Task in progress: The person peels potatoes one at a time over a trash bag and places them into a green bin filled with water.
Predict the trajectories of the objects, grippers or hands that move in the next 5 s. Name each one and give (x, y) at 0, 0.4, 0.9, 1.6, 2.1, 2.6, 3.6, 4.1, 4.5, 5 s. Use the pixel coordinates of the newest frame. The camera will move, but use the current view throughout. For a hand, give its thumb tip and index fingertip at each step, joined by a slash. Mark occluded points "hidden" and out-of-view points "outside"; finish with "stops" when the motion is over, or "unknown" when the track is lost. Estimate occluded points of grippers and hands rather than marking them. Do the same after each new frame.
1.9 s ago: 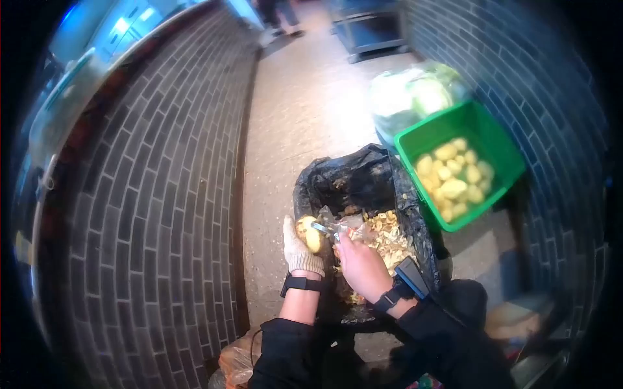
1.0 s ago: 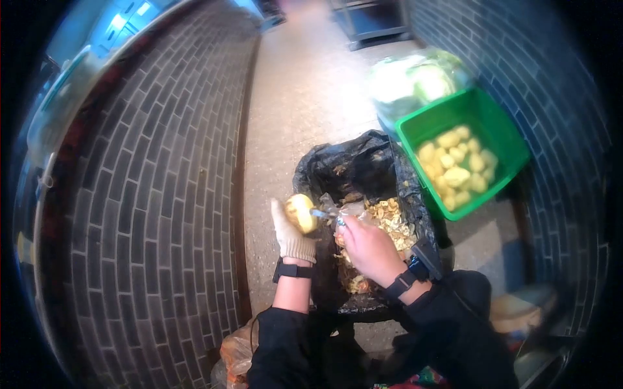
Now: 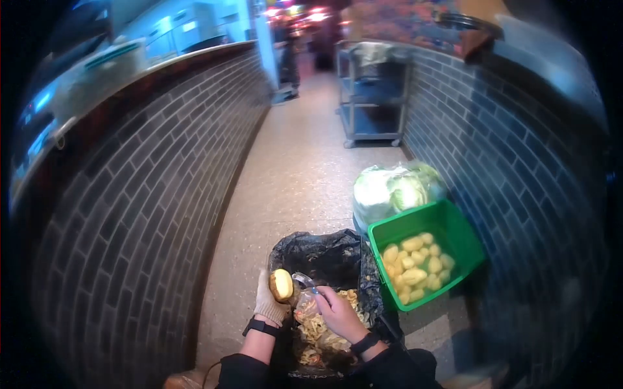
partly peeled potato: (281, 285) (285, 285) (295, 288) (302, 297) (301, 295) (287, 284) (284, 287) (302, 291) (286, 285) (295, 286)
metal vegetable peeler: (311, 288) (322, 285) (320, 287) (327, 296) (324, 294) (304, 311) (304, 309) (327, 289) (304, 309) (327, 292)
left hand: (259, 269)/(286, 271) (270, 270)/(289, 274) (288, 272)/(298, 274) (297, 282)/(299, 280) (299, 282)/(297, 279) (272, 272)/(278, 274) (270, 275)/(288, 278) (288, 274)/(302, 275) (273, 273)/(287, 275) (282, 267)/(296, 276)
right hand: (316, 297)/(316, 290) (325, 295)/(325, 289) (325, 292)/(323, 287) (329, 299)/(330, 309) (324, 300)/(327, 308) (303, 318)/(307, 320) (305, 318)/(310, 317) (326, 295)/(330, 298) (306, 315)/(311, 317) (328, 298)/(332, 301)

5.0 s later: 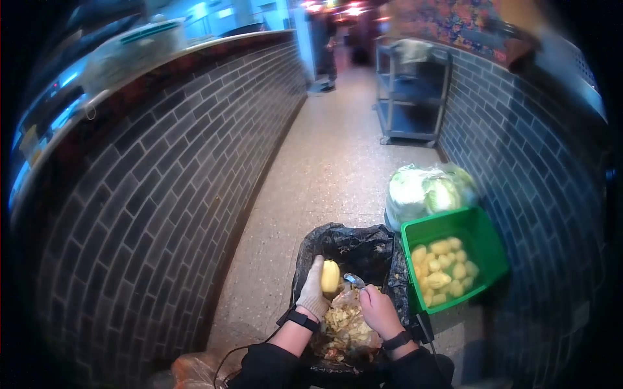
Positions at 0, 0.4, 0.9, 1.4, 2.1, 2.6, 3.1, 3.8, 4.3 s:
left hand: (319, 257)/(332, 267) (329, 262)/(338, 267) (328, 261)/(340, 267) (336, 261)/(347, 266) (332, 265)/(340, 270) (337, 265)/(342, 268) (336, 265)/(343, 270) (332, 262)/(340, 265) (324, 265)/(334, 269)
right hand: (362, 292)/(364, 296) (356, 293)/(361, 289) (367, 293)/(367, 287) (366, 286)/(364, 280) (357, 292)/(357, 286) (358, 291)/(359, 286) unknown

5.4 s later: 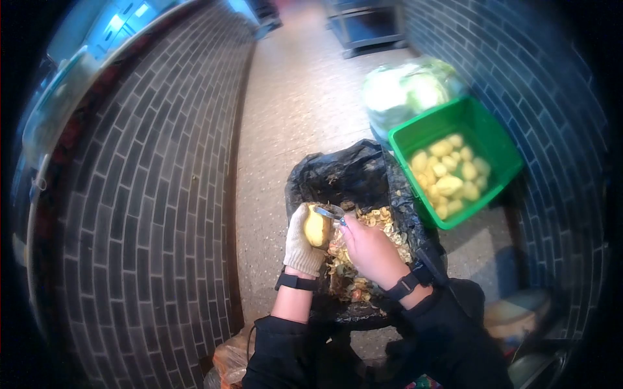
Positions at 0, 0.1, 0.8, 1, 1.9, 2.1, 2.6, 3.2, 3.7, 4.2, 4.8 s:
partly peeled potato: (316, 228) (315, 228) (306, 223) (316, 227) (313, 227) (314, 228) (311, 228) (299, 226) (311, 223) (306, 228) (310, 224)
metal vegetable peeler: (341, 220) (338, 224) (343, 221) (344, 218) (338, 222) (336, 223) (332, 230) (322, 255) (343, 219) (327, 241) (341, 222)
left hand: (300, 206)/(316, 206) (299, 206)/(313, 207) (285, 206)/(304, 205) (303, 205)/(318, 205) (298, 207)/(310, 207) (302, 209)/(310, 206) (297, 211)/(304, 210) (282, 212)/(301, 215) (291, 204)/(311, 207) (291, 210)/(306, 212) (293, 204)/(311, 206)
right hand: (342, 230)/(345, 226) (339, 235)/(343, 228) (345, 231)/(347, 227) (347, 226)/(348, 227) (340, 232)/(341, 226) (337, 235)/(340, 230) (335, 242)/(338, 235) (324, 264)/(332, 259) (346, 231)/(347, 227) (330, 250)/(336, 247) (344, 233)/(345, 229)

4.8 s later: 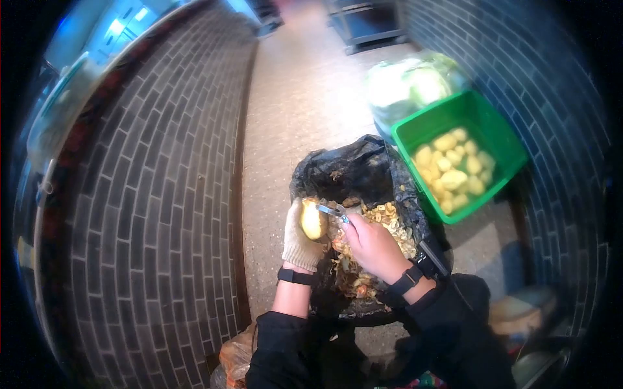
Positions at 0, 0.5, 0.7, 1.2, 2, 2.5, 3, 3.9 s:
partly peeled potato: (312, 220) (315, 223) (306, 223) (304, 218) (309, 224) (285, 215) (315, 225) (306, 225)
metal vegetable peeler: (343, 217) (336, 226) (327, 238) (340, 228) (329, 213) (319, 245) (334, 218) (336, 216)
left hand: (295, 200)/(313, 202) (301, 203)/(315, 205) (287, 206)/(307, 207) (283, 203)/(301, 201) (288, 204)/(304, 201) (262, 202)/(286, 200) (299, 204)/(310, 203) (280, 204)/(308, 203)
right hand: (345, 228)/(347, 224) (339, 237)/(344, 233) (331, 251)/(337, 249) (340, 238)/(346, 234) (336, 223)/(336, 210) (325, 254)/(324, 242) (338, 230)/(339, 221) (341, 228)/(341, 220)

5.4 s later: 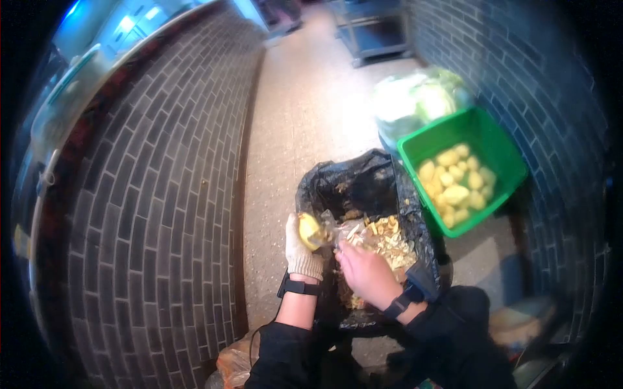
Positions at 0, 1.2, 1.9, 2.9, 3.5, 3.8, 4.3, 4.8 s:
partly peeled potato: (311, 231) (280, 260) (281, 259) (285, 256) (298, 250) (320, 237) (337, 232) (330, 235)
metal vegetable peeler: (336, 246) (385, 314) (381, 308) (378, 311) (368, 249) (380, 223) (394, 217) (393, 220)
left hand: (286, 215)/(308, 214) (276, 251)/(282, 244) (275, 247)/(282, 244) (276, 242)/(288, 244) (308, 241)/(306, 236) (332, 236)/(326, 225) (352, 230)/(345, 221) (346, 236)/(339, 221)
right hand: (340, 259)/(341, 247) (382, 314)/(395, 303) (377, 313)/(385, 301) (378, 324)/(380, 310) (374, 266)/(374, 250) (385, 233)/(388, 240) (394, 223)/(399, 235) (398, 205)/(391, 224)

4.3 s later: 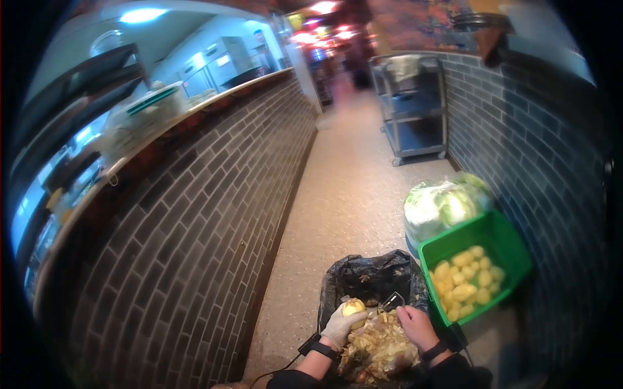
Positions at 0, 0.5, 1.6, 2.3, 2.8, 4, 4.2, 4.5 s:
partly peeled potato: (354, 311) (348, 312) (377, 327) (370, 330) (368, 325) (362, 327) stops
left hand: (366, 311)/(362, 304) (360, 314)/(358, 303) (385, 339)/(381, 317) (374, 339)/(372, 318) (369, 329)/(373, 308) (370, 330)/(367, 312) (371, 336)/(367, 313) (373, 336)/(363, 310)
right hand: (399, 310)/(402, 319) (406, 297)/(397, 311) (396, 308)/(400, 314) (383, 313)/(388, 320) (386, 307)/(390, 317) (392, 306)/(393, 316) (397, 301)/(397, 312) (392, 304)/(394, 316)

